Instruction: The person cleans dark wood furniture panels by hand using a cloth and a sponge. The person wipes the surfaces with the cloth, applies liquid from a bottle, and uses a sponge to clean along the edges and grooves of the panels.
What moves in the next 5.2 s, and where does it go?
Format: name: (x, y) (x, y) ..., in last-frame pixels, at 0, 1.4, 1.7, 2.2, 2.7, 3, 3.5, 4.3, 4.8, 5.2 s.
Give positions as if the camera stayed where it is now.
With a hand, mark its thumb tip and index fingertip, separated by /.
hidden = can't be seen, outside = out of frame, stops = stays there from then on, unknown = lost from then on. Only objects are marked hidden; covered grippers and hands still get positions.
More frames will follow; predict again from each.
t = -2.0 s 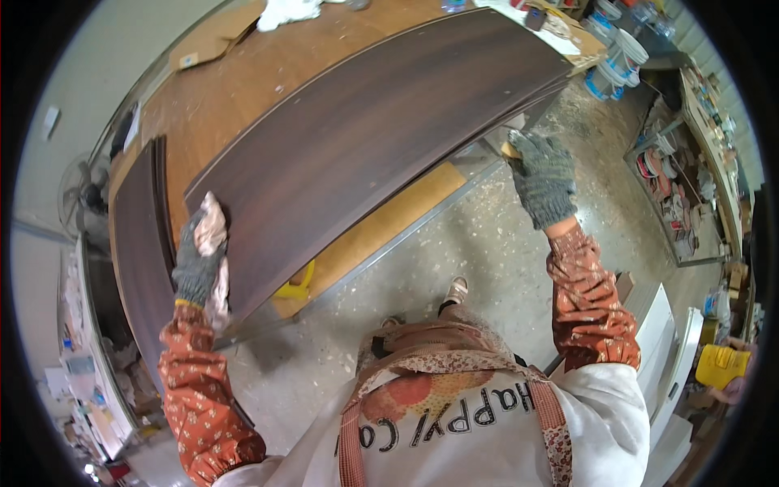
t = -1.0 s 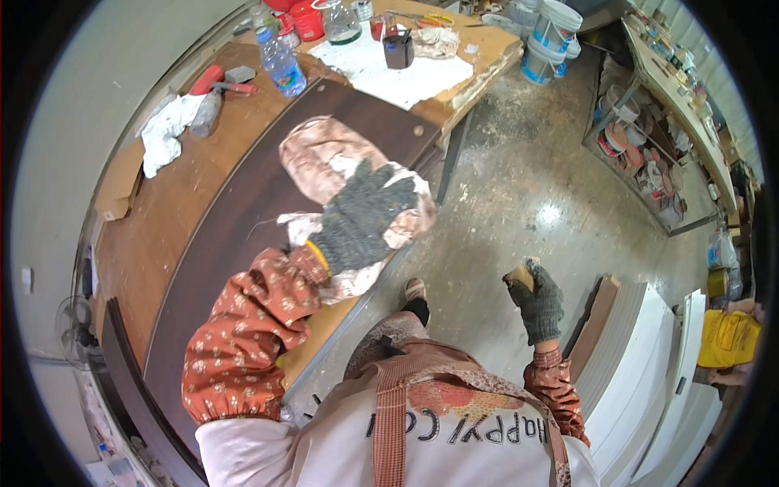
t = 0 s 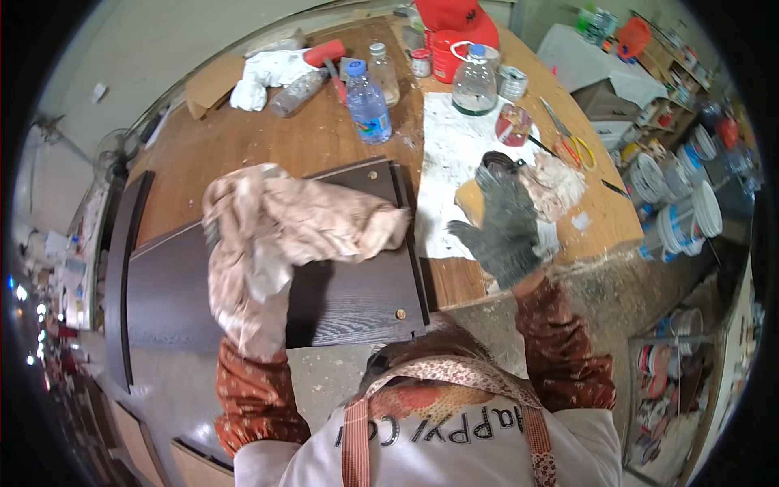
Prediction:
stained pinkish-white cloth: (280, 237) (167, 286) (166, 277) (183, 292) (188, 319) (177, 308) (157, 345) (108, 353) (169, 304) (158, 333)
yellow and brown sponge: (471, 201) hidden hidden (463, 185) stops
plastic bottle with blue cap and blue label: (366, 105) (243, 210) (280, 191) (222, 214) stops
left hand: (229, 224)/(240, 188) (143, 270)/(148, 254) (148, 246)/(139, 223) (172, 323)/(159, 313) (191, 384)/(189, 377) (180, 348)/(164, 342) (86, 385)/(89, 368) (82, 404)/(72, 392) (166, 340)/(167, 319) (156, 335)/(134, 303)
right hand: (459, 220)/(484, 177) (248, 240)/(215, 181) (274, 224)/(268, 163) (247, 276)/(219, 230) (195, 246)/(190, 234) (188, 267)/(167, 266) (143, 277)/(131, 275) (118, 261)/(116, 267) (171, 296)/(157, 261) (194, 274)/(195, 229)

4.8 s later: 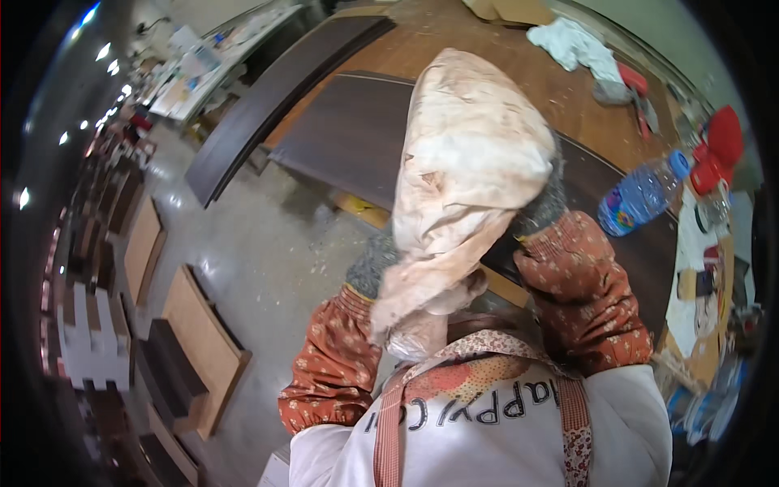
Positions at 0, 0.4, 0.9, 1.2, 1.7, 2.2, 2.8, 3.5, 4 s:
stained pinkish-white cloth: (463, 183) (412, 204) (474, 235) (465, 244) (496, 250) (525, 251) (464, 208) (367, 191) (276, 168)
plastic bottle with blue cap and blue label: (641, 195) (641, 195) (641, 195) (641, 195) (602, 181) (645, 188) (655, 138) (653, 145) (653, 145)
left hand: (416, 220)/(420, 191) (414, 206)/(386, 135) (444, 258)/(438, 202) (459, 249)/(461, 228) (475, 244)/(475, 227) (513, 220)/(511, 197) (452, 203)/(424, 169) (380, 203)/(380, 181) (253, 170)/(254, 166)
right hand: (472, 176)/(487, 123) (529, 183)/(552, 140) (517, 236)/(509, 188) (603, 283)/(620, 244) (584, 214)/(611, 152) (582, 211)/(572, 180) (646, 138)/(657, 128) (627, 198)/(649, 182) (638, 202)/(657, 187)

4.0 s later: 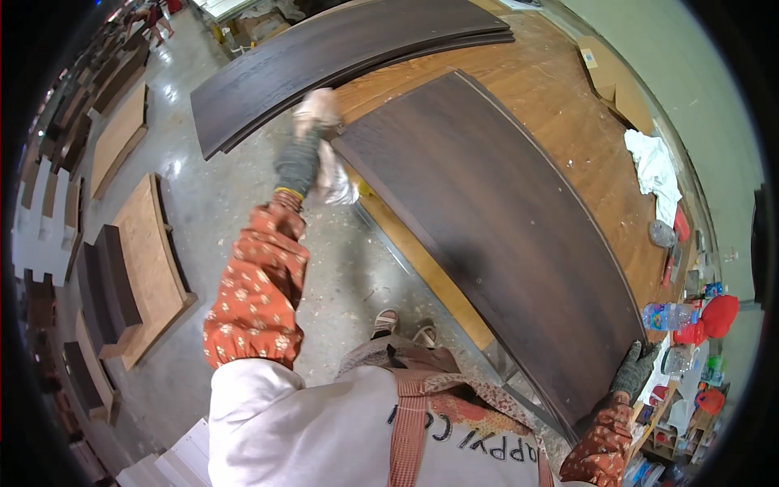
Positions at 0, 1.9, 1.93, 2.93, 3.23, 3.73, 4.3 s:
stained pinkish-white cloth: (323, 140) (403, 95) (418, 87) (624, 272) (595, 228) (653, 362) (650, 371)
dark wood panel with groove: (499, 231) (482, 236) (482, 235) (505, 250) (509, 270) (517, 285) (552, 302)
left hand: (293, 131)/(293, 123) (423, 187)/(421, 170) (427, 184)/(425, 166) (407, 173)/(406, 161) (386, 165)/(384, 153) (395, 162)/(386, 143) (487, 315)/(518, 286)
right hand: (636, 340)/(654, 335) (393, 116)/(386, 112) (410, 105)/(402, 104) (610, 277)/(618, 261) (556, 206)/(574, 193) (651, 347)/(657, 341) (643, 349)/(654, 336)

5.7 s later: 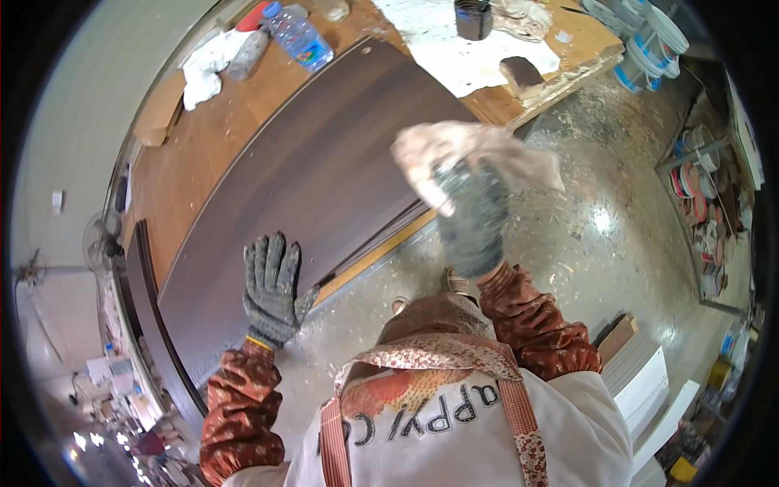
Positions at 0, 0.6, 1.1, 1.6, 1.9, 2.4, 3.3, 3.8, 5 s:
stained pinkish-white cloth: (463, 156) (439, 156) (265, 297) (230, 333) (206, 365) (180, 380) (227, 417) (179, 421) (179, 357)
yellow and brown sponge: (521, 75) (521, 75) (521, 75) hidden hidden hidden hidden hidden (570, 100)
dark wood panel with groove: (292, 201) (270, 238) (246, 255) (200, 303) stops
left hand: (314, 288)/(293, 245) (244, 356)/(213, 334) (234, 372)/(209, 353) (209, 392)/(207, 381) (252, 403)/(251, 395) (287, 423)/(287, 419) (320, 425)/(321, 422) (234, 437)/(222, 432) (200, 345)/(187, 342)
right hand: (446, 197)/(452, 171) (414, 168)/(422, 141) (269, 316)/(251, 298) (253, 353)/(214, 350) (217, 389)/(208, 389) (184, 391)/(176, 387) (238, 422)/(234, 425) (198, 424)/(183, 424) (563, 79)/(578, 86)

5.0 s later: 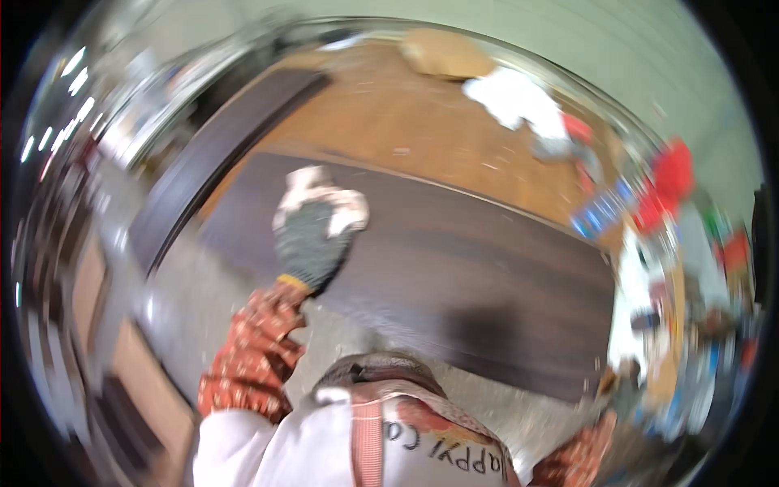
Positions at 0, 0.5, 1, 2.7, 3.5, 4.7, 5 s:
stained pinkish-white cloth: (319, 201) (290, 233) (207, 336) (220, 198) (334, 193) (265, 220) (274, 189)
yellow and brown sponge: (623, 375) (531, 212) (227, 257) (385, 216) (613, 249) stops
left hand: (356, 228)/(341, 206) (321, 270)/(307, 241) (199, 337)/(201, 338) (205, 205)/(201, 193) (314, 183)/(306, 175) (246, 217)/(238, 201) (256, 181)/(258, 171)
right hand: (637, 365)/(635, 373) (550, 235)/(567, 196) (235, 273)/(232, 250) (380, 234)/(401, 210) (620, 221)/(654, 220) (577, 240)/(597, 226) (603, 295)/(618, 292)

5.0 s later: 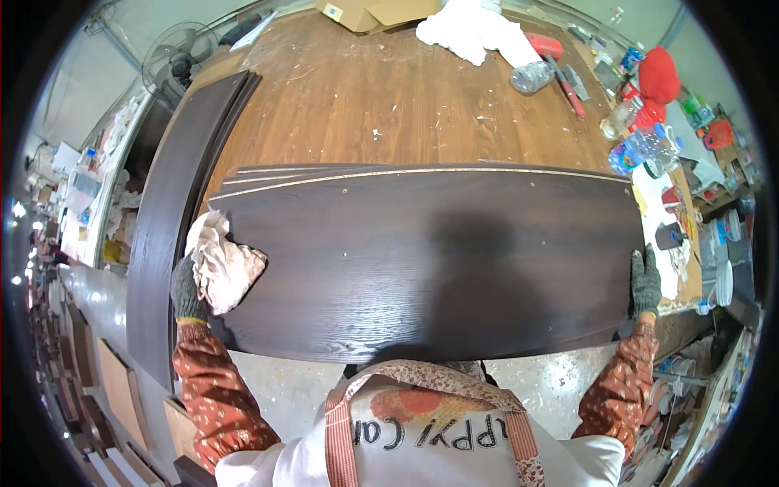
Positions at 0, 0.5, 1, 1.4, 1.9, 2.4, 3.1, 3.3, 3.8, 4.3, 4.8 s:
stained pinkish-white cloth: (225, 264) (205, 245) (385, 157) (386, 185) (353, 188) (273, 184) (269, 179) (273, 180) (270, 180) (268, 179) (303, 268)
dark wood panel with groove: (426, 262) (416, 274) (412, 277) (402, 274) stops
left hand: (201, 267)/(198, 253) (185, 242)/(190, 236) (372, 175)/(357, 129) (396, 204)/(403, 187) (363, 205)/(366, 188) (284, 189)/(277, 166) (293, 181)/(288, 163) (297, 182)/(291, 163) (284, 184)/(285, 164) (290, 185)/(287, 165) (311, 284)/(300, 261)
right hand: (635, 256)/(647, 246) (610, 307)/(629, 290) (601, 317)/(621, 303) (602, 318)/(621, 303) (604, 317)/(621, 300) (447, 236)/(464, 231) (371, 188)/(387, 194) (373, 189)/(393, 195) (366, 186)/(385, 200) (406, 189)/(414, 191) (521, 207)/(533, 186)

